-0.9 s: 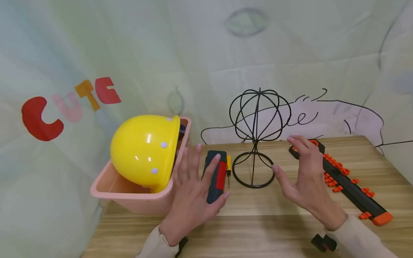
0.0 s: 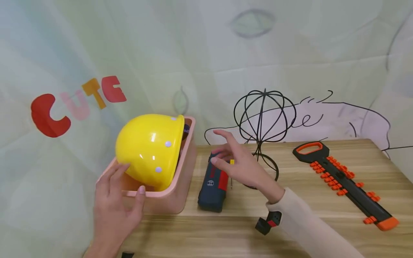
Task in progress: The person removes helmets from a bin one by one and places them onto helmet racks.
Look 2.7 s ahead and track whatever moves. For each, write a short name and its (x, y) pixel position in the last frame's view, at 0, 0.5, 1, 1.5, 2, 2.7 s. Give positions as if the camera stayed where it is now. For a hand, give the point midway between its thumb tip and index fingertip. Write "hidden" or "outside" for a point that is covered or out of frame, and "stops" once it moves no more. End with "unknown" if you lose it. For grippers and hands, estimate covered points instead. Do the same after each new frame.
yellow hard hat: (150, 150) (150, 150) (150, 151) (150, 151) (141, 141) (155, 106)
left hand: (130, 174) (111, 180) (106, 180) stops
right hand: (204, 145) (179, 138) (164, 138) (164, 140) (167, 130) (196, 103)

